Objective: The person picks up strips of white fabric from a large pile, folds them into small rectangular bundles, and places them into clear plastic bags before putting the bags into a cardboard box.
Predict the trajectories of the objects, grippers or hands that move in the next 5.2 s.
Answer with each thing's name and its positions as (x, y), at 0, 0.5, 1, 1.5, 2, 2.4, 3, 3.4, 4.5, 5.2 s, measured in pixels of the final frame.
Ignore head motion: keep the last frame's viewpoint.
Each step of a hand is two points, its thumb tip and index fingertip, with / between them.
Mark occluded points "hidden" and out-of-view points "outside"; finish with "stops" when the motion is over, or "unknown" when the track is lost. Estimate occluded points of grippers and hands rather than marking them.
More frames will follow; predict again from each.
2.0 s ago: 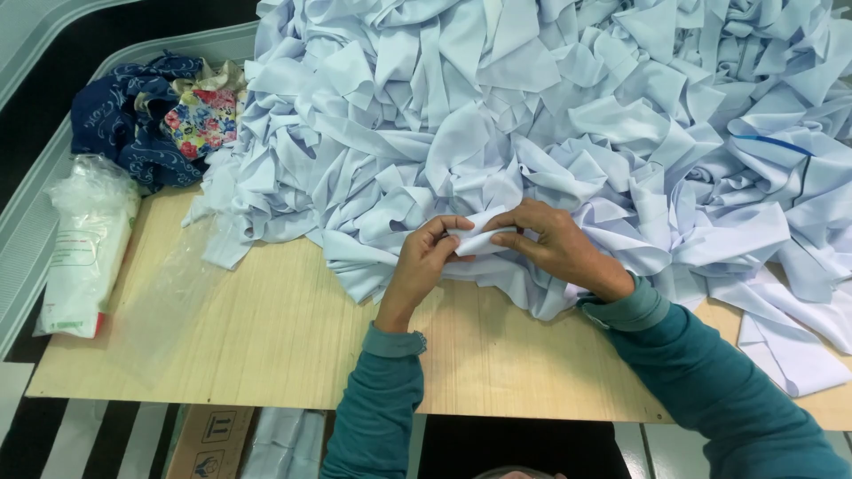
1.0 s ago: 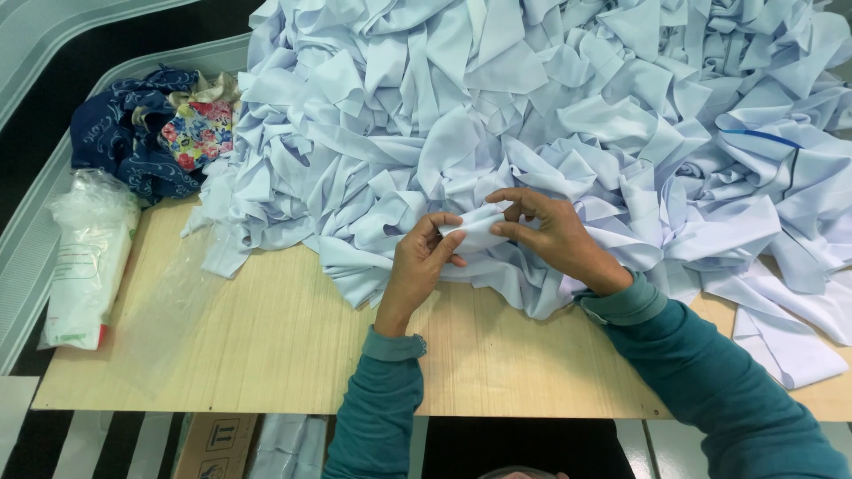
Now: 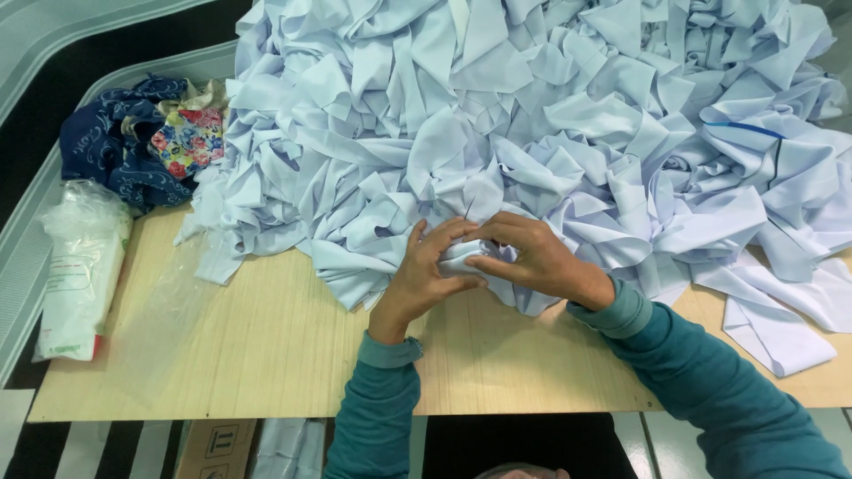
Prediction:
rolled white fabric bundle: (466, 257) (472, 263) (475, 268) (477, 262) (481, 242) (475, 258) (335, 266) (305, 313) (505, 303) (498, 344)
clear plastic bag: (160, 317) (160, 317) (160, 317) (160, 317) (160, 317) (160, 317) (160, 317) (163, 330) (392, 360) (392, 356)
left hand: (489, 284)/(478, 230) (489, 284)/(490, 239) (492, 288)/(491, 258) (490, 279)/(493, 258) (478, 264)/(474, 229) (474, 270)/(476, 239) (260, 266)/(259, 253) (197, 351)/(179, 355) (473, 394)/(460, 377) (451, 350)/(453, 348)
right hand: (468, 260)/(465, 236) (477, 258)/(467, 244) (479, 262)/(477, 250) (474, 284)/(472, 248) (490, 225)/(492, 221) (481, 265)/(471, 234) (339, 271)/(332, 248) (308, 310)/(303, 293) (521, 307)/(512, 283) (513, 352)/(501, 334)

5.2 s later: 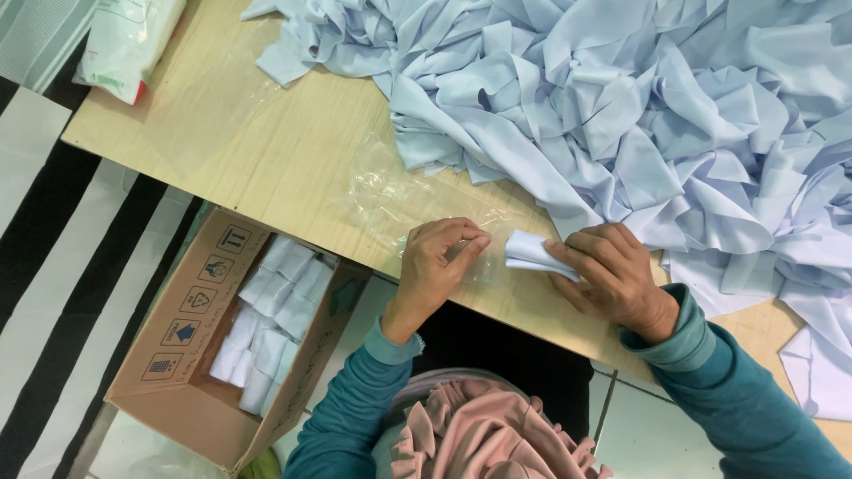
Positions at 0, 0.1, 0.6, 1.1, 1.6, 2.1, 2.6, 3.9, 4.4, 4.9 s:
rolled white fabric bundle: (539, 254) (535, 252) (521, 239) (482, 213) (450, 206) (446, 199) (392, 195) (353, 184) stops
clear plastic bag: (426, 220) (426, 220) (425, 223) (418, 225) (419, 231) (417, 223) (406, 220) (388, 209) (402, 213) (384, 215)
left hand: (488, 239)/(488, 239) (487, 236)/(488, 239) (504, 256)/(508, 221) (514, 274)/(516, 221) (485, 253)/(492, 220) (462, 248)/(463, 201) (453, 252)/(461, 205) (388, 210)/(383, 175) (400, 215)/(385, 179) (415, 245)/(406, 196)
right hand: (549, 268)/(549, 245) (546, 266)/(543, 246) (535, 262)/(530, 255) (524, 267)/(499, 249) (517, 261)/(485, 250) (490, 249)/(458, 229) (446, 243)/(417, 227) (412, 226)/(383, 205) (464, 237)/(450, 232) (432, 262)/(406, 220)

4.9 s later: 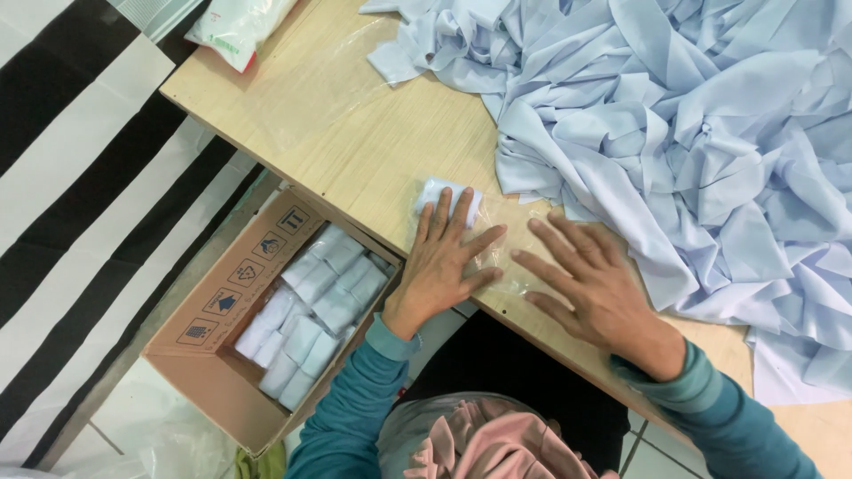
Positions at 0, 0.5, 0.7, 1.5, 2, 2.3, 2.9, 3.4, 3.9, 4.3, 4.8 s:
rolled white fabric bundle: (449, 202) (454, 204) (450, 206) (453, 197) (390, 159) (372, 147) stops
clear plastic bag: (490, 239) (487, 244) (480, 243) (484, 240) (429, 214) (416, 193) stops
long white fabric strip: (599, 198) (599, 198) (599, 198) (599, 198) (627, 216) (726, 203) (753, 245) (738, 241) (750, 253) stops
left hand: (502, 273)/(506, 223) (417, 235)/(413, 223) (391, 235)/(396, 221) (498, 242)/(490, 202) (434, 210)/(427, 166) (467, 176)/(455, 135) (607, 129)/(602, 125) (747, 231)/(779, 214) (745, 244)/(808, 230) (776, 292)/(823, 260) (748, 286)/(787, 256)
right hand: (525, 295)/(513, 250) (519, 310)/(509, 261) (518, 311)/(506, 265) (515, 318)/(505, 268) (654, 249)/(656, 226) (834, 219)/(832, 206) outside outside outside outside outside

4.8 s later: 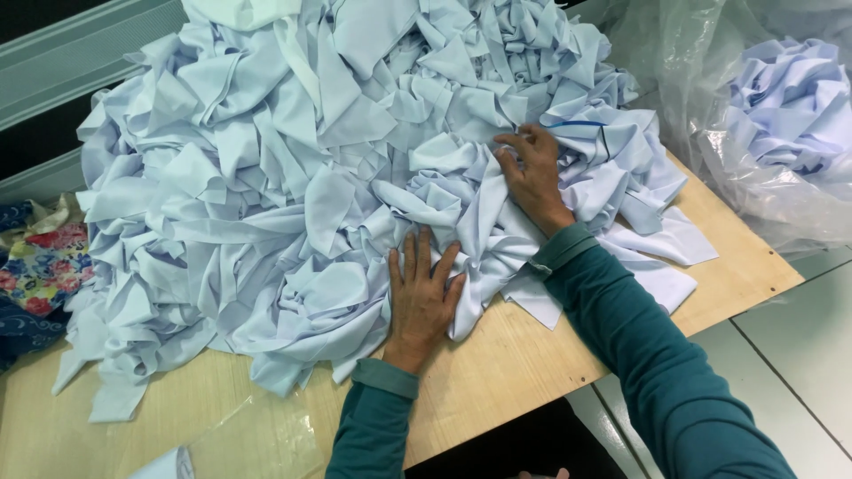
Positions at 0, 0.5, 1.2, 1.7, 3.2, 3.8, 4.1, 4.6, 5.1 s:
wide white fabric piece with dark line: (513, 144) (518, 114) (466, 237) (455, 253) (493, 295) (518, 357) (516, 349) (513, 343) (502, 355)
left hand: (464, 275)/(457, 241) (464, 276)/(457, 244) (375, 239)/(366, 217) (410, 264)/(374, 216) (399, 366)/(378, 304) (427, 376)/(412, 324) (373, 372)/(369, 347) (433, 437)/(442, 424) (398, 451)/(402, 441)
right hand: (499, 150)/(498, 137) (546, 111)/(546, 87) (437, 279)/(416, 293) (472, 214)/(467, 182) (609, 256)/(587, 235) (576, 283)/(573, 267) (619, 244)/(617, 232) (612, 251)/(617, 238) (600, 255)/(615, 258)

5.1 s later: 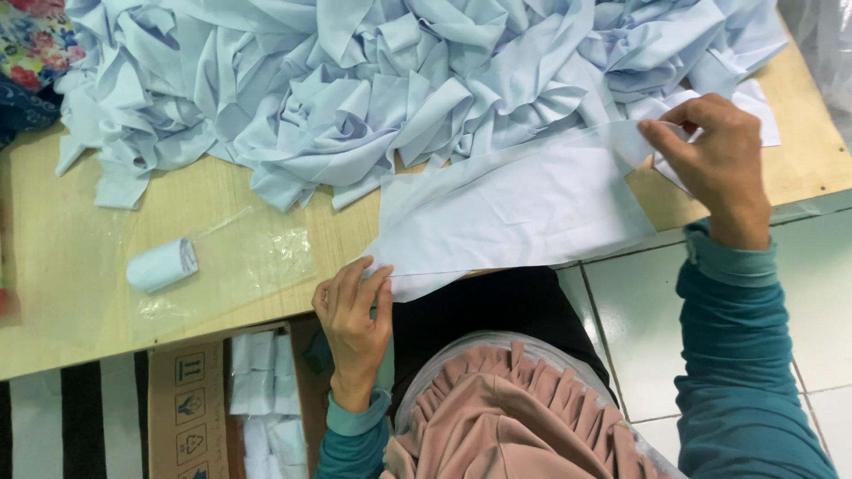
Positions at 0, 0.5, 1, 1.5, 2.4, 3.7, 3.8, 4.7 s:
left hand: (384, 279)/(389, 270) (388, 192)/(382, 188) (392, 183)/(381, 186) (419, 279)/(410, 264) (415, 279)/(417, 272) (395, 232)/(389, 214) (390, 217)/(386, 203) (381, 222)/(384, 191)
right hand: (645, 123)/(661, 129) (623, 133)/(621, 124) (598, 161)/(594, 150) (613, 237)/(616, 224) (612, 237)/(594, 238) (615, 166)/(609, 144) (609, 166)/(605, 144) (597, 169)/(591, 138)

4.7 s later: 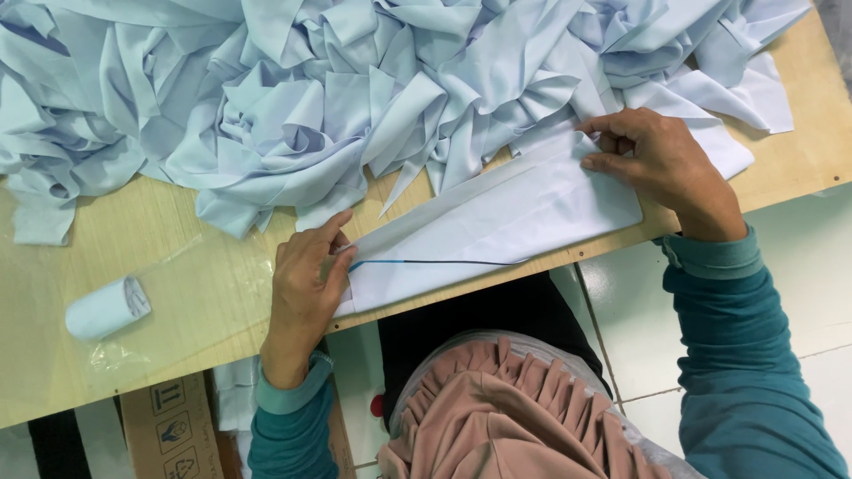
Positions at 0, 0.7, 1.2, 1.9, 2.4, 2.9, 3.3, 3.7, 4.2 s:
wide white fabric piece with dark line: (490, 226) (485, 242) (484, 240) (474, 253) (472, 255) (469, 257) (464, 258) (457, 261) (452, 263)
left hand: (349, 250)/(348, 216) (349, 277)/(360, 268) (351, 283)/(366, 278) (564, 227)/(571, 208) (559, 226)/(564, 209) (557, 227)/(588, 200) (555, 225)/(579, 187) (549, 231)/(561, 164) (552, 209)/(556, 180)
right hand: (589, 167)/(581, 132) (620, 179)/(607, 172) (616, 192)/(604, 185) (618, 204)/(603, 189) (599, 186)/(612, 161) (600, 198)/(605, 183) (587, 198)/(592, 139) (559, 202)/(565, 131) (580, 196)/(570, 137)

